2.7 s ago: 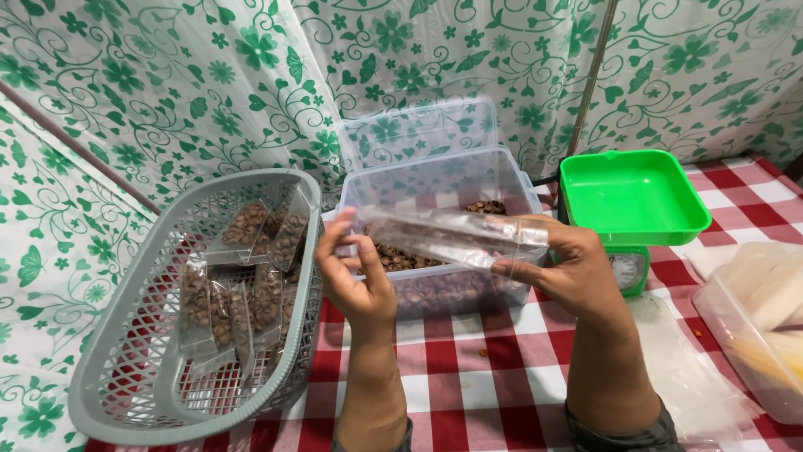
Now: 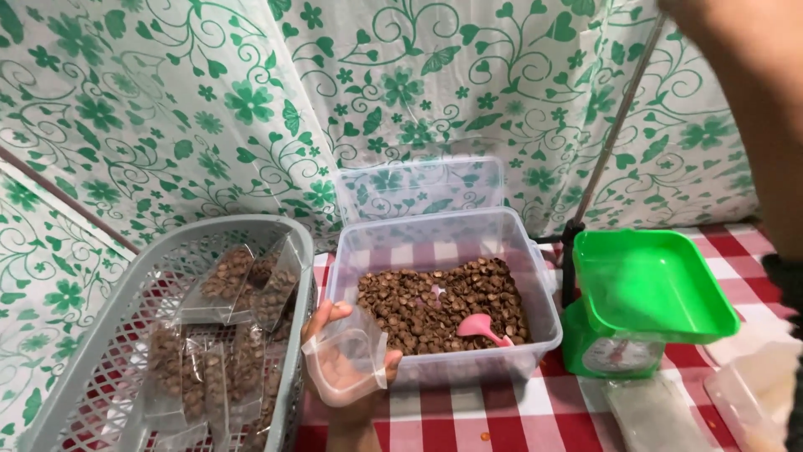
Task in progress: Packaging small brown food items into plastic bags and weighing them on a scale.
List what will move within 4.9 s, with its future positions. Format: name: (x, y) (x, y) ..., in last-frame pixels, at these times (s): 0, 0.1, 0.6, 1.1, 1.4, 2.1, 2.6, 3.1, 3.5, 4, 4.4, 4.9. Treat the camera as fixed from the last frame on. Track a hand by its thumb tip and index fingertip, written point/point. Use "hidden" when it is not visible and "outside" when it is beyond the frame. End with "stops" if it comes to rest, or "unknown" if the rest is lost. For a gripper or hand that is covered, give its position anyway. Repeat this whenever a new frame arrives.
clear plastic zip bag: (348, 352) (348, 353) (301, 387) (282, 398) (279, 395) (308, 346) (323, 349) (390, 265) (421, 271) (408, 274) (373, 303) (362, 298)
pink plastic scoop: (482, 329) (482, 329) (482, 329) (472, 328) (468, 310) (432, 313) (435, 304) (499, 237) (470, 218) (448, 212) (427, 204) (425, 306)
left hand: (399, 357)/(328, 307) (399, 358)/(329, 307) (359, 398)/(265, 330) (338, 415)/(269, 340) (336, 410)/(271, 337) (371, 367)/(290, 302) (403, 377)/(303, 283) (423, 273)/(388, 223) (447, 284)/(400, 234) (446, 284)/(409, 247) (387, 273)/(368, 237) (400, 297)/(358, 261)

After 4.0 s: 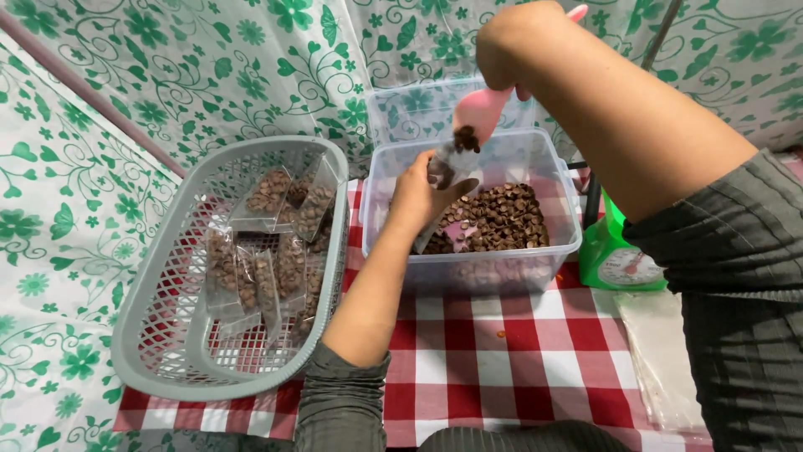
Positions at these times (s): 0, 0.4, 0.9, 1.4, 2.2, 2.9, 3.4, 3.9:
clear plastic zip bag: (442, 178) (410, 202) (398, 201) (398, 198) (450, 189) (445, 184) (408, 182) (411, 203)
pink plastic scoop: (484, 110) (463, 107) (452, 223) (476, 220) (515, 129) (469, 128) (483, 180) (493, 247)
left hand: (477, 185)/(443, 155) (424, 169)/(404, 143) (433, 198)/(394, 169) (433, 198)/(392, 171) (482, 201)/(445, 163) (480, 191)/(450, 176) (449, 189)/(411, 154) (458, 237)/(412, 157)
right hand: (505, 75)/(517, 92) (499, 94)/(504, 92) (466, 228)/(463, 228) (480, 220)/(471, 214) (556, 109)/(559, 124) (474, 123)/(488, 92) (496, 170)/(503, 166) (473, 229)/(478, 225)

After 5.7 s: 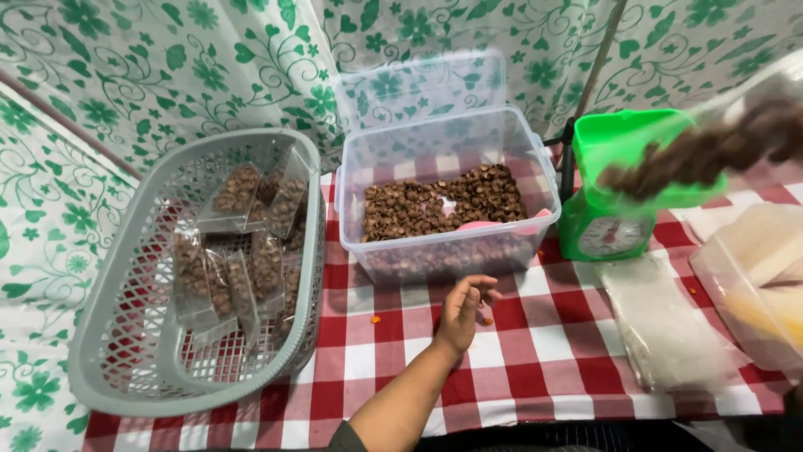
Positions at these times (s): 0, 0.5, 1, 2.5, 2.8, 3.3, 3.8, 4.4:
clear plastic zip bag: hidden (668, 158) (677, 158) (667, 156) (729, 91) (513, 350) (521, 340) (523, 337)
left hand: (474, 291)/(492, 283) (485, 290)/(493, 289) (493, 294)/(496, 290) (500, 298)/(497, 292) (502, 301)/(499, 293) (487, 358)/(490, 287) (525, 334)/(516, 326) (523, 323)/(522, 318)

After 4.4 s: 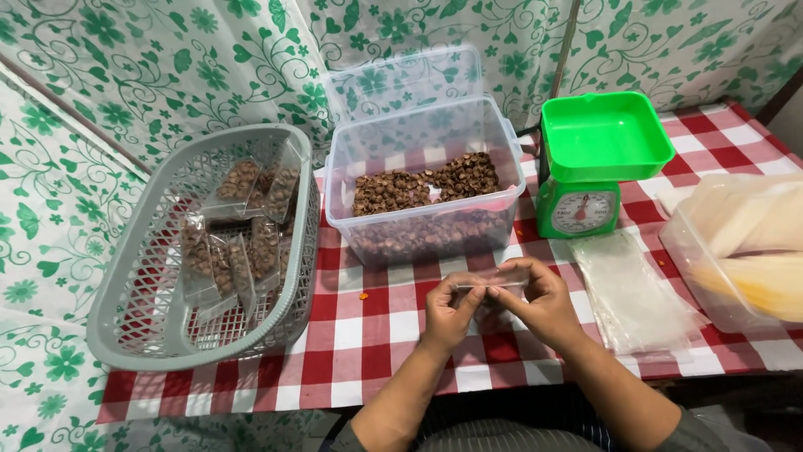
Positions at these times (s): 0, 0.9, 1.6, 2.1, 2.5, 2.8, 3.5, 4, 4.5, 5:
clear plastic zip bag: (493, 301) (492, 309) (488, 304) (489, 306) (496, 303) (389, 212) (206, 192) stops
clear plastic zip bag: hidden hidden hidden hidden hidden hidden hidden hidden (626, 275) (424, 232)
left hand: (488, 285)/(488, 281) (484, 292)/(483, 293) (473, 292)/(480, 290) (468, 295)/(479, 290) (474, 311)/(459, 288) (329, 337)/(341, 326) (386, 332)/(388, 325) (456, 336)/(454, 314) (470, 330)/(464, 306) (554, 301)/(569, 300)
right hand: (489, 293)/(499, 268) (491, 299)/(502, 282) (506, 296)/(504, 276) (524, 289)/(504, 275) (497, 313)/(488, 298) (383, 197)/(385, 193) (537, 282)/(528, 245) (590, 318)/(600, 272) (638, 270)/(636, 258) (484, 250)/(434, 185)

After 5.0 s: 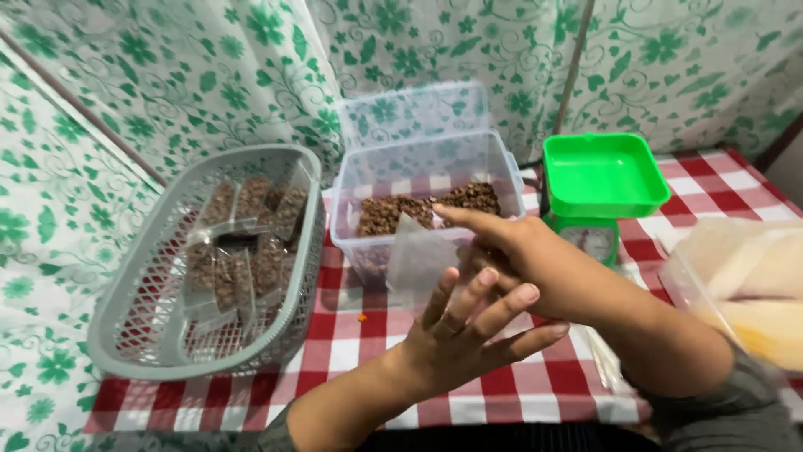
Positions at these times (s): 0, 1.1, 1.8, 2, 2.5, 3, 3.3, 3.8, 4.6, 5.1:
clear plastic zip bag: (424, 257) (424, 216) (439, 218) (430, 225) (437, 228) (413, 219) (419, 208) (432, 214) stops
left hand: (550, 332)/(564, 331) (488, 256)/(443, 206) (485, 248)/(449, 207) (482, 251)/(450, 207) (449, 226)/(429, 202) (457, 220)/(454, 205) (463, 221)/(461, 203) (457, 258)/(406, 171) (363, 198)/(359, 176) (363, 198)/(354, 184)
right hand: (482, 277)/(435, 212) (461, 234)/(439, 217) (464, 242)/(464, 224) (457, 250)/(461, 226) (454, 214)/(465, 206) (448, 235)/(442, 233) (436, 240)/(447, 244) (445, 244)/(437, 215) (451, 240)/(442, 210) (452, 239)/(445, 211)

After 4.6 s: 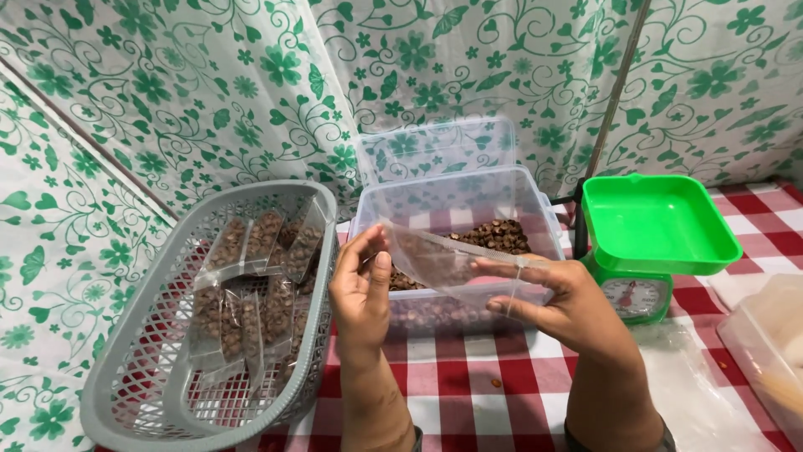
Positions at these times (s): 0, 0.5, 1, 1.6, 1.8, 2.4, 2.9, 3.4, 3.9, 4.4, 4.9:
left hand: (386, 255)/(380, 228) (385, 253)/(375, 236) (397, 257)/(378, 257) (370, 250)/(374, 259) (368, 252)/(370, 258) (373, 249)/(374, 258) (369, 256)/(373, 267) (383, 269)/(378, 256) (374, 261)/(374, 271) (383, 259)/(384, 269) (389, 268)/(390, 266)
right hand: (487, 306)/(477, 272) (490, 306)/(480, 274) (493, 312)/(480, 279) (489, 307)/(476, 277) (484, 304)/(474, 273) (496, 294)/(494, 264) (507, 300)/(506, 269) (517, 305)/(511, 266) (502, 304)/(496, 268) (517, 302)/(512, 266) (523, 309)/(509, 258)

